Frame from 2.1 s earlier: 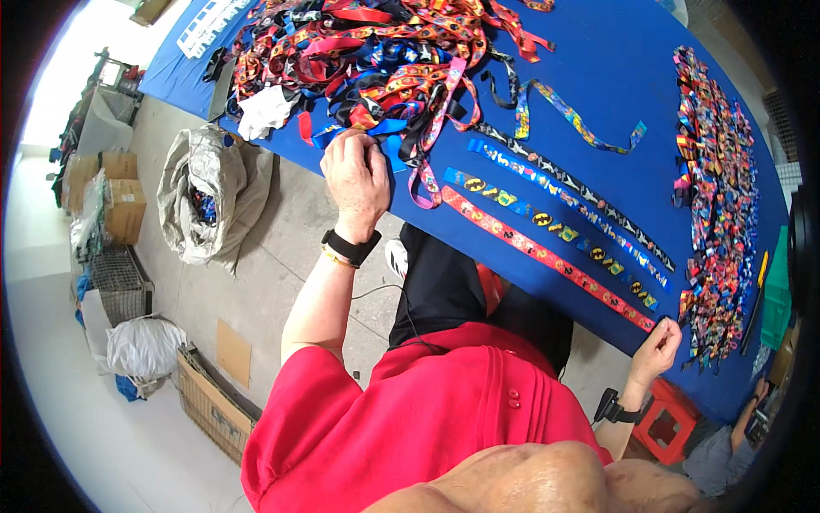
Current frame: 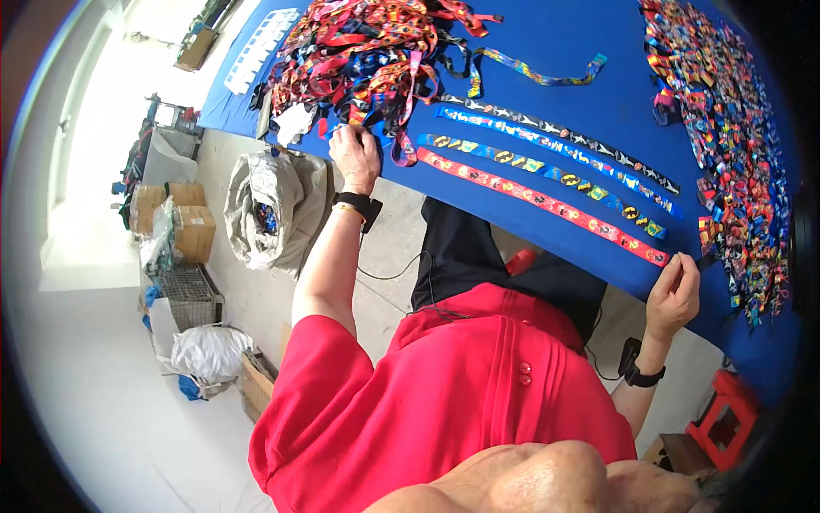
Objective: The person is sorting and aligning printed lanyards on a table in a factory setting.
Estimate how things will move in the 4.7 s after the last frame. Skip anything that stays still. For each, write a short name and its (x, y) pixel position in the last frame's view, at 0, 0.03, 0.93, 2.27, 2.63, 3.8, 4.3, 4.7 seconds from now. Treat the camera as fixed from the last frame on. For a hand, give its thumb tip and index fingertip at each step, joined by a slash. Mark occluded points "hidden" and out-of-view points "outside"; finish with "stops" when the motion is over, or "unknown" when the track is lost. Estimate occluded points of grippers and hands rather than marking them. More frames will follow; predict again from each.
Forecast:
orange-red printed lanyard with yellow tip: hidden hidden (385, 78) hidden (571, 188) (590, 125) stops
left hand: (363, 131)/(358, 131) (365, 130)/(359, 129) (384, 82)/(386, 79) (539, 177)/(572, 153) (526, 121)/(557, 115) (477, 81)/(470, 87) (469, 71)/(471, 77) (472, 72)/(471, 80)
right hand: (678, 257)/(681, 253) (678, 257)/(681, 253) (679, 254)/(682, 252) (661, 291)/(689, 250) (580, 294)/(575, 280) (702, 194)/(699, 194) (718, 200)/(714, 202) (719, 202)/(716, 208)

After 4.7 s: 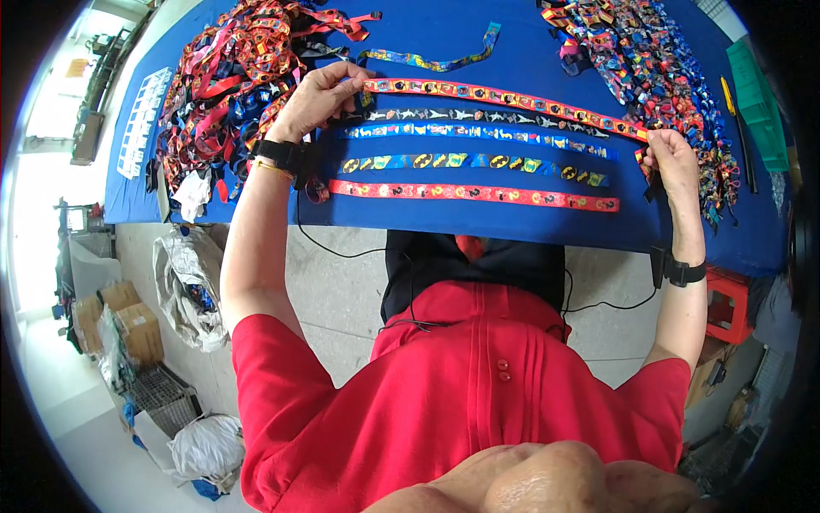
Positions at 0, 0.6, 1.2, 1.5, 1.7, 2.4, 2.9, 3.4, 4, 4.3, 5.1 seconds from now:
orange-red printed lanyard with yellow tip: (509, 97) (481, 94) (468, 95) (468, 95) (465, 95) (462, 96) (460, 93) (461, 92) (467, 95) (464, 97) (459, 99)
left hand: (363, 78)/(364, 87) (332, 91)/(327, 91) (320, 97)/(310, 97) (320, 99)/(311, 97) (318, 100)/(310, 95) (320, 100)/(312, 96) (322, 100)/(315, 96) (320, 100)/(314, 94) (322, 101)/(317, 95) (320, 102)/(316, 97) (314, 103)/(306, 100)
right hand: (648, 130)/(645, 136) (622, 114)/(622, 121) (597, 116)/(610, 124) (598, 116)/(614, 121) (596, 116)/(612, 119) (597, 115)/(612, 119) (600, 111)/(611, 117) (614, 121)/(605, 114) (682, 441)/(653, 482) (689, 414)/(679, 460) (744, 384)/(739, 418)

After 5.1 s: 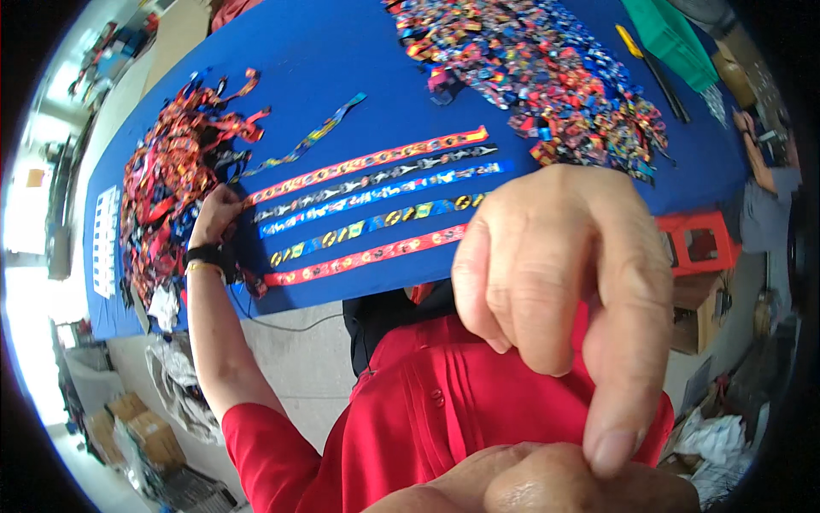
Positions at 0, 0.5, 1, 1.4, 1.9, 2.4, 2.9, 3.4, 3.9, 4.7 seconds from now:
right hand: (610, 414)/(609, 455) (689, 438)/(664, 504) (710, 438)/(660, 498) (651, 484)/outside (617, 480)/(625, 505) (595, 446)/(599, 471) (547, 313)/(524, 324) (511, 195)/(492, 190) (512, 187)/(494, 184) (521, 181)/(503, 178)

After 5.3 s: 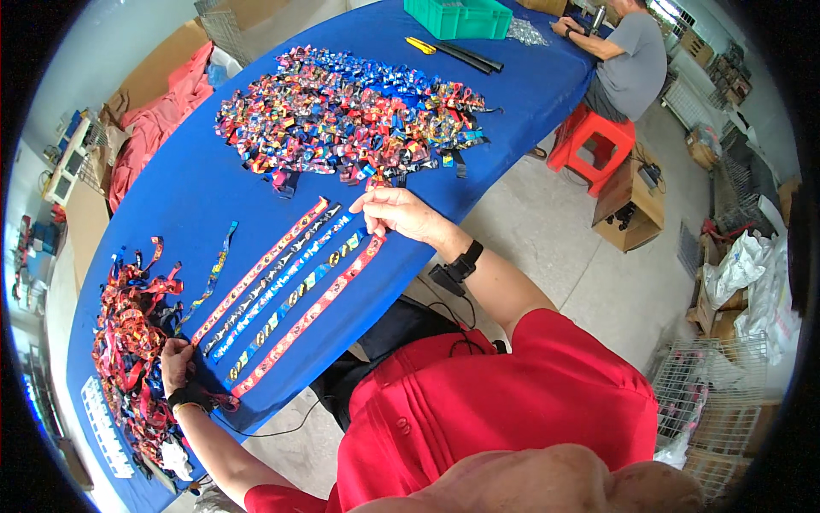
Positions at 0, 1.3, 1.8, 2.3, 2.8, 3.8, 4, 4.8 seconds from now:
blue and yellow cartoon lanyard: (213, 277) (213, 277) (213, 277) (213, 277) (213, 277) (213, 277) (214, 274) (246, 279)
left hand: (190, 348)/(186, 347) (175, 345)/(175, 345) (184, 320)/(179, 308) (184, 329)/(179, 321) (162, 347)/(162, 337) (199, 302)/(195, 293) (209, 293)/(203, 285) (241, 279)/(241, 268)

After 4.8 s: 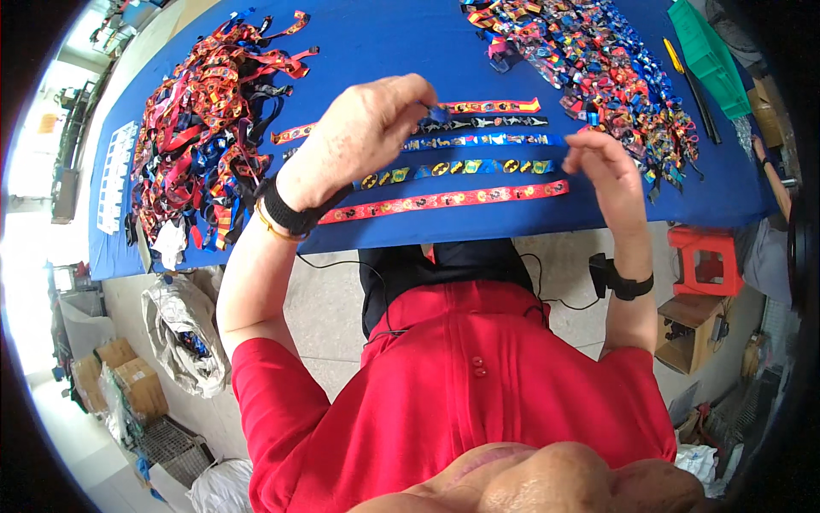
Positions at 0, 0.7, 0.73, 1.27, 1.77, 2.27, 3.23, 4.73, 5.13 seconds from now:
blue and yellow cartoon lanyard: (436, 118) (431, 132) (427, 130) (397, 128) (401, 90) (395, 80) (403, 96) stops
pink looped lanyard: (275, 216) (275, 216) (275, 216) (275, 216) (275, 216) (275, 216) (275, 216) (275, 216) (236, 187)
left hand: (418, 111)/(427, 100) (343, 135)/(350, 124) (334, 135)/(342, 124) (259, 138)/(266, 119) (251, 124)/(250, 119) (263, 109)/(266, 108) (278, 124)/(284, 122) (271, 211)/(256, 202) (242, 219)/(236, 220)
right hand: (587, 155)/(573, 138) (531, 152)/(523, 139) (538, 152)/(529, 139) (560, 151)/(539, 129) (560, 103)/(560, 96) (539, 80)/(532, 76) (537, 98)/(529, 95) (594, 173)/(589, 159) (594, 173)/(588, 159)

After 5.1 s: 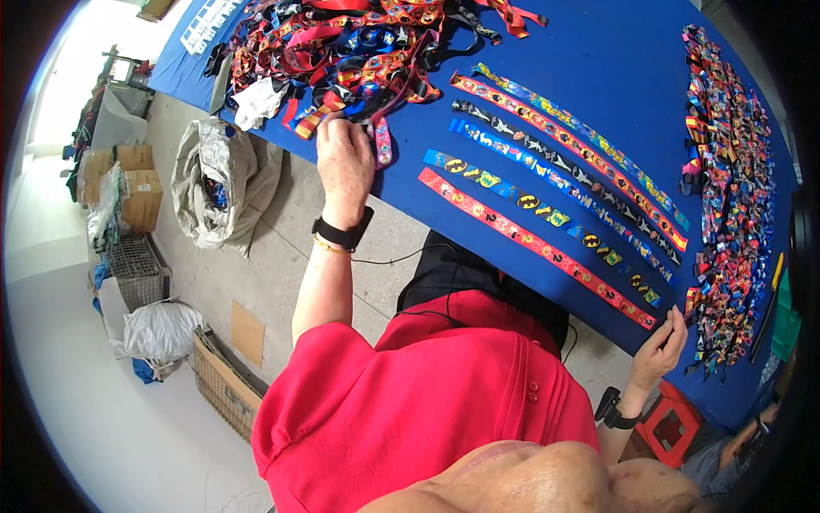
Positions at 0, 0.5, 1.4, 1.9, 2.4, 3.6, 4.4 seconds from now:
pink looped lanyard: (388, 105) (371, 103) (383, 102) (381, 100) (381, 101) (372, 114) (391, 105)
left hand: (357, 127)/(349, 125) (340, 119)/(331, 118) (339, 120)/(333, 122) (340, 120)/(333, 120) (339, 119)/(333, 121) (350, 122)/(335, 115) (349, 117)/(341, 108)

